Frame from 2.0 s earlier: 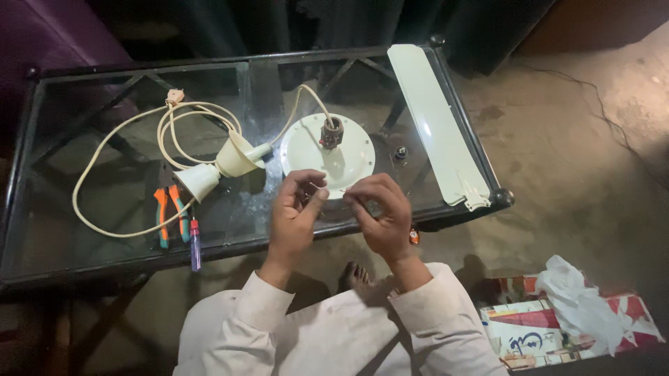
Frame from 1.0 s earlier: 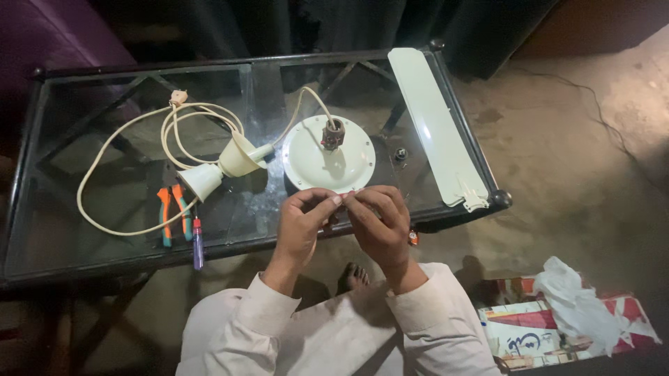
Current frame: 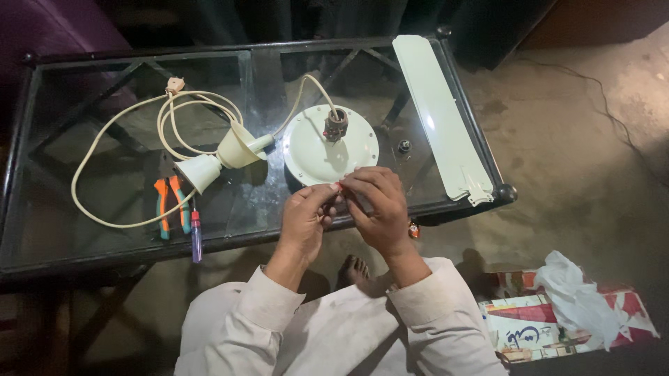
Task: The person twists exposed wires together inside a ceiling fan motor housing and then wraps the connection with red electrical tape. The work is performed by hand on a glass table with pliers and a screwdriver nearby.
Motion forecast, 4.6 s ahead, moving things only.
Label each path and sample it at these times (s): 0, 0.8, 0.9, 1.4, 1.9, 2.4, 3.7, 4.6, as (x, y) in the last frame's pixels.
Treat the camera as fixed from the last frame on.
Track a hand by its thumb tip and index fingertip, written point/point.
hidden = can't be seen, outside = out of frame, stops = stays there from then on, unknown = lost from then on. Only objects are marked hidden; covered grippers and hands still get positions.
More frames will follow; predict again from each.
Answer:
red electrical tape strip: (341, 185) (350, 149) (348, 145) (353, 140) stops
left hand: (331, 185)/(336, 189) (332, 153)/(326, 144) (332, 151)/(328, 145) (334, 147)/(330, 137) (330, 144)/(331, 134) (328, 149)/(326, 134) (324, 146)/(329, 135) (324, 147)/(327, 141)
right hand: (347, 196)/(344, 181) (351, 141)/(347, 142) (350, 140)/(347, 142) (354, 132)/(351, 137) stops

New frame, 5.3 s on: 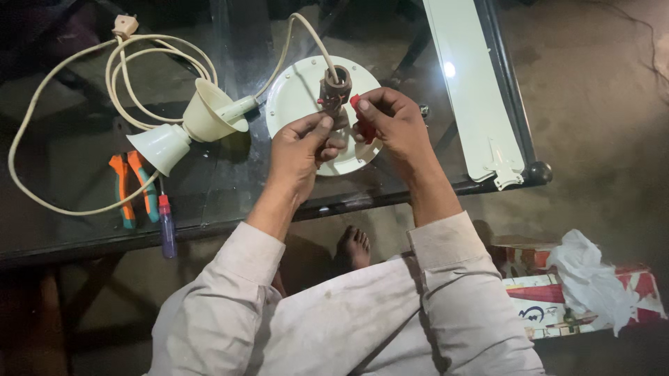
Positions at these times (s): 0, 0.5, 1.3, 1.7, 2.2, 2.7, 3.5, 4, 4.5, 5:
red electrical tape strip: (362, 116) (362, 114) (359, 115) (359, 115) (356, 117) (341, 112) stops
right hand: (360, 99)/(356, 105) (361, 98)/(357, 104) (359, 98)/(355, 105) (357, 98)/(355, 105) (355, 104)/(353, 106) (346, 110)/(344, 113) (342, 110)/(341, 115) (341, 109)/(338, 112) (343, 109)/(339, 110) (346, 113)/(341, 109)

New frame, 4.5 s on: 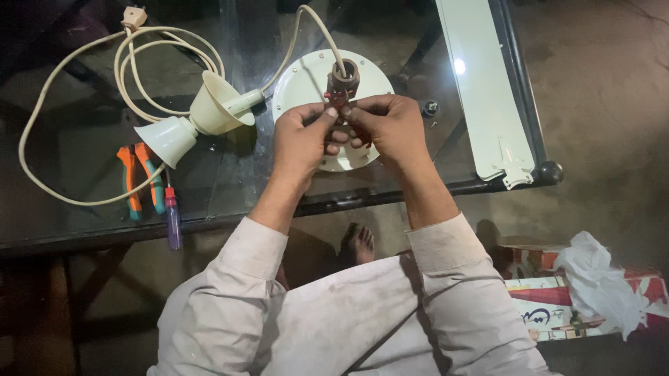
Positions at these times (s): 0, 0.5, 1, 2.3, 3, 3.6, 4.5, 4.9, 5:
red electrical tape strip: (342, 109) (342, 110) (343, 111) (347, 111) (341, 106) (345, 111) (344, 110) (335, 101) (319, 98)
left hand: (333, 109)/(340, 112) (331, 113)/(337, 118) (330, 111)/(338, 119) (339, 113)/(333, 109) (330, 109)/(327, 108) (335, 112)/(339, 118) (334, 110)/(339, 115) (336, 110)/(331, 109) (334, 110)/(328, 107)
right hand: (349, 108)/(345, 109) (352, 113)/(347, 109) (353, 112)/(352, 110) (352, 112)/(350, 107) (354, 112)/(355, 104) (353, 112)/(358, 103) (356, 112)/(369, 104) stops

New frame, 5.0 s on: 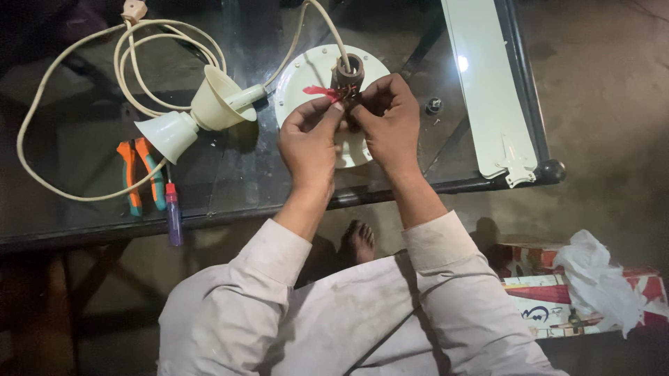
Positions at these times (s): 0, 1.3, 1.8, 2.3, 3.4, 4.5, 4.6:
red electrical tape strip: (322, 93) (325, 93) (331, 97) (336, 105) (362, 102) (353, 102) (367, 103)
left hand: (337, 105)/(331, 102) (339, 108)/(318, 106) (335, 121)/(325, 114) (334, 130)/(325, 111) (344, 109)/(324, 98) stops
right hand: (356, 107)/(369, 96) (351, 95)/(366, 86) (361, 95)/(365, 87) (343, 114)/(357, 87) (356, 104)/(369, 88) (356, 99)/(367, 87) (355, 98)/(368, 87)

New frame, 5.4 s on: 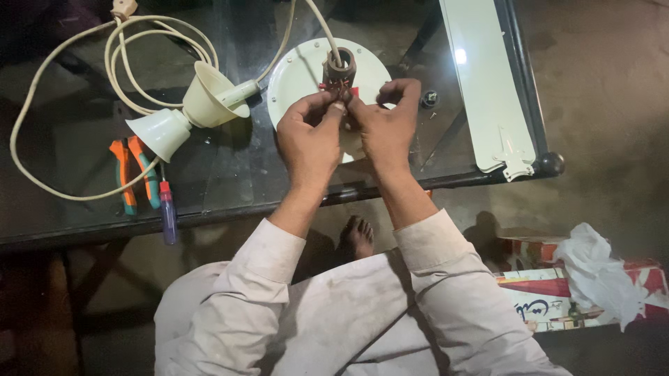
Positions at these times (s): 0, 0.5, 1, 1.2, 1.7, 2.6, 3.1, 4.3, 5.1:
left hand: (337, 103)/(330, 98) (335, 100)/(331, 97) (336, 95)/(339, 99) (336, 98)/(344, 111) (336, 100)/(339, 97) (342, 109)/(337, 97) (343, 110)/(335, 98) (337, 104)/(336, 91) (337, 97)/(339, 102)
right hand: (354, 97)/(382, 90) (351, 96)/(350, 99) (352, 91)/(349, 97) (350, 92)/(354, 97) (352, 94)/(359, 97) (350, 95)/(356, 93) (354, 97)/(358, 86) stops

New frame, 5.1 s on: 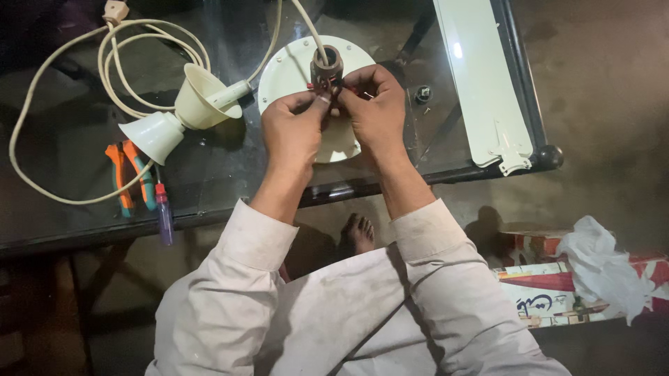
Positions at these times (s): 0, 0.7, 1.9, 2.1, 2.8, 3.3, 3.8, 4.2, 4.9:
red electrical tape strip: (343, 90) (344, 89) (338, 90) (336, 89) (336, 88) (335, 87) (331, 90) (328, 90) (334, 80)
left hand: (326, 94)/(329, 99) (327, 97)/(331, 99) (332, 101)/(332, 99) (333, 103)/(325, 95) (335, 100)/(328, 91) (312, 92)/(324, 96) (318, 99)/(308, 92) (318, 99)/(306, 103) (333, 92)/(320, 93)
right hand: (339, 89)/(349, 84) (341, 90)/(364, 82) (347, 87)/(339, 97) (343, 86)/(338, 101) (345, 88)/(334, 98) (344, 88)/(336, 97) (343, 86)/(339, 100) (341, 86)/(338, 97) (340, 88)/(335, 92)

